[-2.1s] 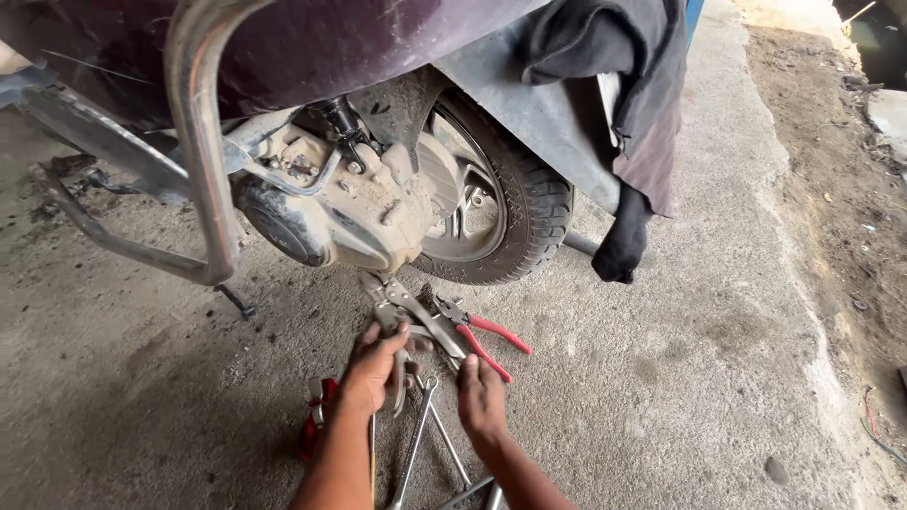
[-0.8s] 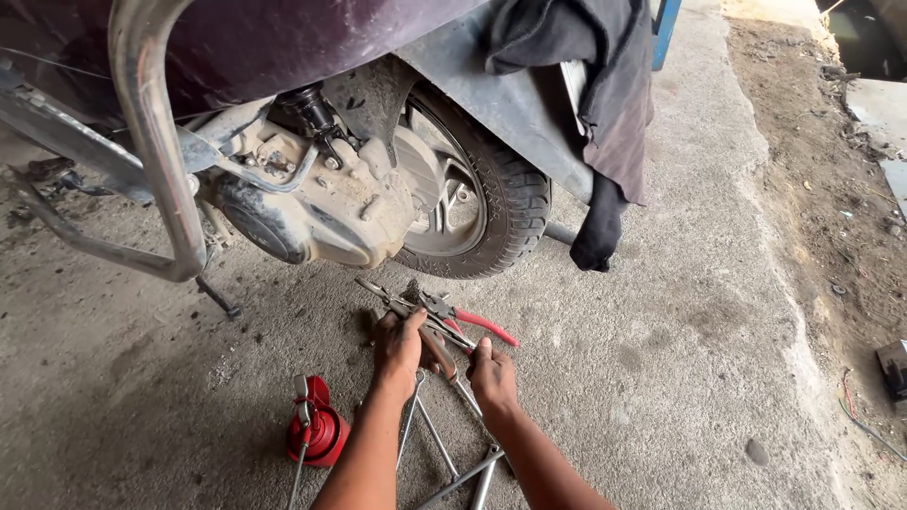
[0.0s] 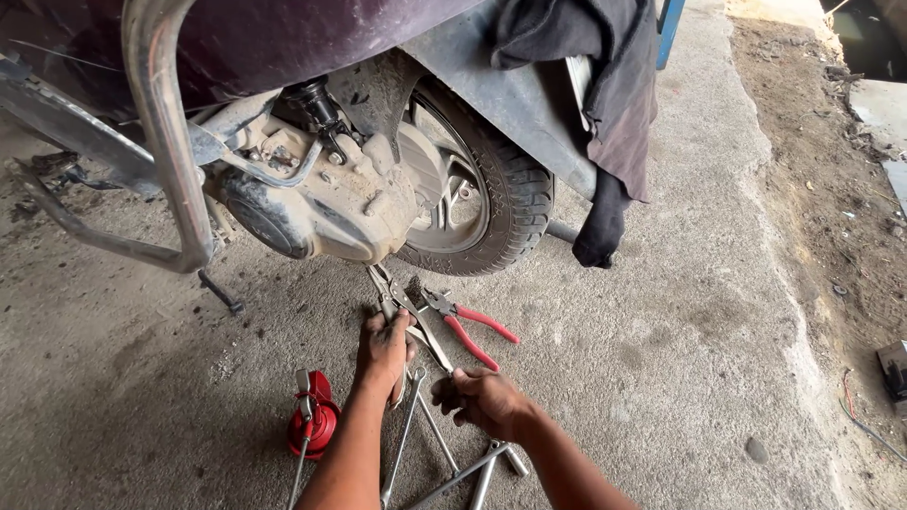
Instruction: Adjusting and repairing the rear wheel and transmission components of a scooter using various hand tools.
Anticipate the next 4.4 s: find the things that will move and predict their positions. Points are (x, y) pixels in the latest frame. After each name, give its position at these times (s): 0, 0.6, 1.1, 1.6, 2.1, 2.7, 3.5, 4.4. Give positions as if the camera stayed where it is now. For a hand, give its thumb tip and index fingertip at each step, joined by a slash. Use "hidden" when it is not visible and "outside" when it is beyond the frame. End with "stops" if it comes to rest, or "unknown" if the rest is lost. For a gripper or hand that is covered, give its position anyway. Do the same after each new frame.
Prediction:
left hand: (405, 311)/(412, 324) (391, 315)/(390, 329) (393, 318)/(392, 329) (395, 311)/(386, 322) (392, 306)/(401, 319) (388, 301)/(400, 314) (394, 304)/(386, 316) (396, 300)/(388, 314)
right hand: (455, 369)/(440, 392) (438, 371)/(457, 385) (437, 385)/(453, 384) (438, 382)/(444, 391) (443, 365)/(435, 390) (438, 366)/(441, 384) (442, 367)/(436, 384) (443, 362)/(438, 376)

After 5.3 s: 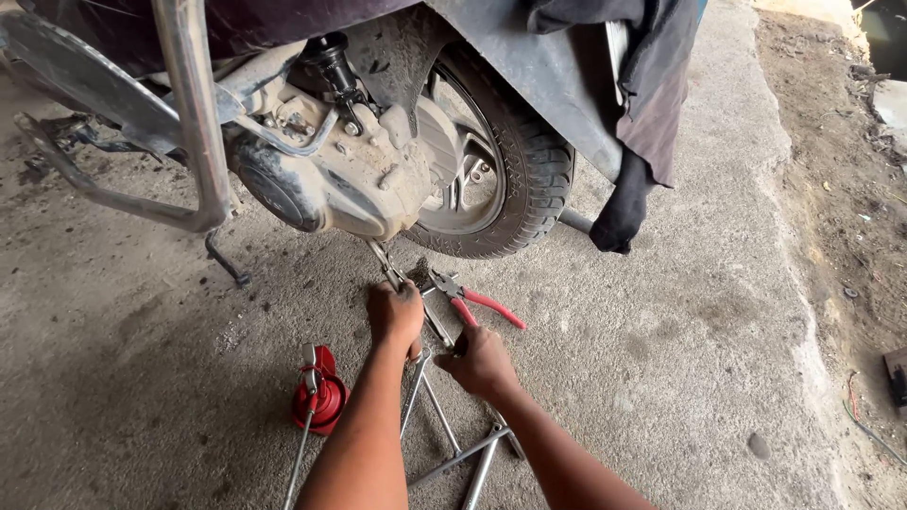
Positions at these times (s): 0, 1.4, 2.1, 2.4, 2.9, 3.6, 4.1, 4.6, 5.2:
left hand: (404, 283)/(397, 295) (415, 283)/(408, 301) (409, 291)/(413, 303) (413, 306)/(416, 311) (414, 303)/(416, 309) (416, 302)/(417, 306) (415, 300)/(417, 305) (405, 300)/(408, 306) (401, 303)/(403, 311)
right hand: (440, 354)/(461, 358) (441, 367)/(466, 361) (463, 334)/(466, 326) (470, 326)/(469, 322) (469, 329)/(468, 325) (471, 330)/(470, 325) (470, 329)/(469, 327) (470, 322)/(468, 320) (468, 320)/(467, 319)

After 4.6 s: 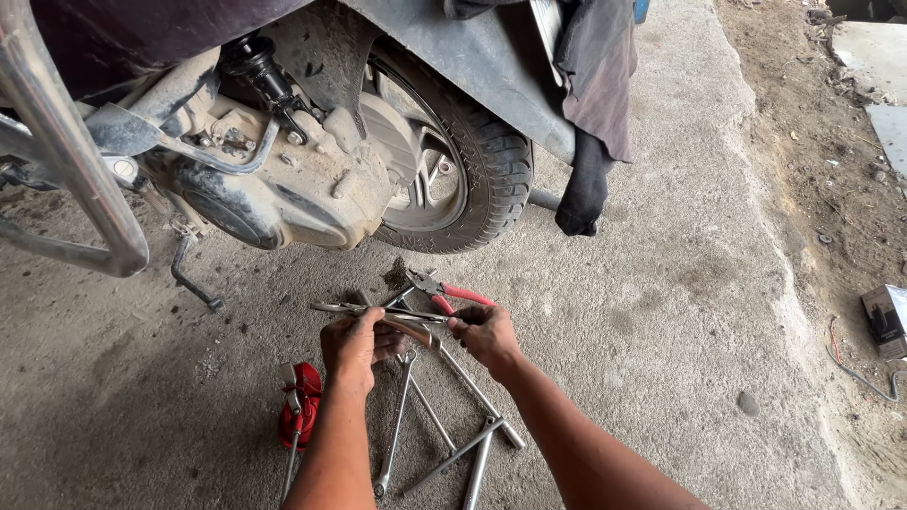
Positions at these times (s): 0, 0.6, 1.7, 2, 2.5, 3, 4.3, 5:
silver locking pliers: (380, 316) (376, 315) (378, 324) (392, 318) (392, 313) (347, 315) (321, 322) (314, 325)
red-handled pliers: (445, 293) (445, 293) (445, 293) (445, 293) (466, 279) (463, 296) stops
silver combination wrench: (394, 424) (394, 424) (394, 424) (394, 424) (394, 424) (394, 424) (429, 306) (411, 328)
left hand: (380, 309)/(384, 314) (376, 312)/(380, 320) (357, 303)/(368, 295) (409, 302)/(408, 293) (377, 298)/(401, 294) (327, 294)/(353, 290) (316, 312)/(332, 305) (305, 314)/(322, 305)
right hand: (450, 322)/(449, 321) (447, 321)/(447, 320) (452, 326)/(450, 324) (463, 310)/(460, 311) (489, 298)/(502, 270) (444, 356)/(423, 331) (465, 310)/(456, 324) (461, 328)/(454, 339)

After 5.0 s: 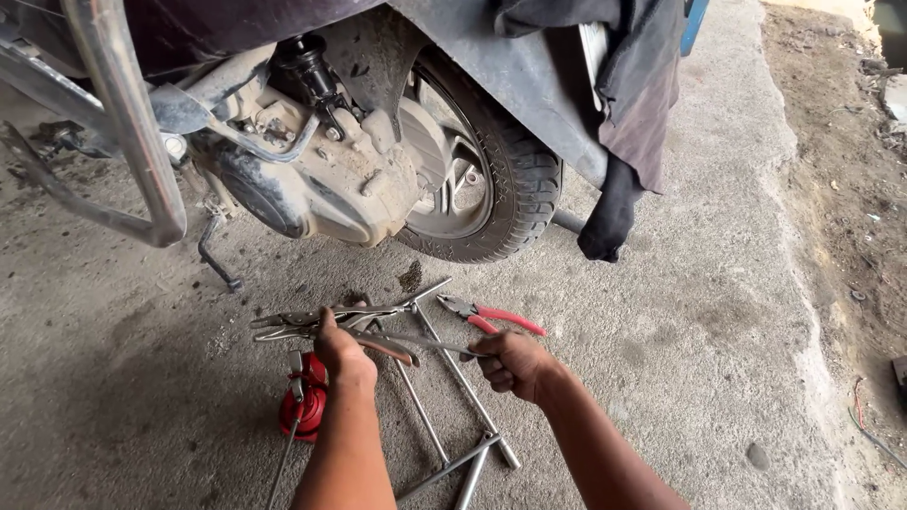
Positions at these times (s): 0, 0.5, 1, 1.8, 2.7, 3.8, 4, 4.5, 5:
silver locking pliers: (326, 324) (327, 327) (332, 322) (341, 310) (360, 299) (368, 291) (364, 298) (357, 301) (342, 298)
silver combination wrench: (425, 343) (448, 329) (427, 335) (436, 336) (426, 312) (438, 334) (470, 356) (498, 415) (498, 415)
left hand: (319, 312)/(337, 305) (319, 317)/(337, 308) (324, 310)/(340, 305) (335, 280)/(345, 302) (352, 275)/(358, 279) (354, 275)/(359, 272) (343, 278)/(348, 281) (306, 268)/(343, 280) (356, 283)/(339, 275)
right hand: (475, 346)/(467, 357) (477, 329)/(467, 343) (471, 343)/(461, 358) (457, 350)/(476, 375) (444, 328)/(465, 350) (450, 347)/(473, 383) (481, 367)/(501, 402) (429, 309)/(399, 318) (472, 324)/(458, 322)

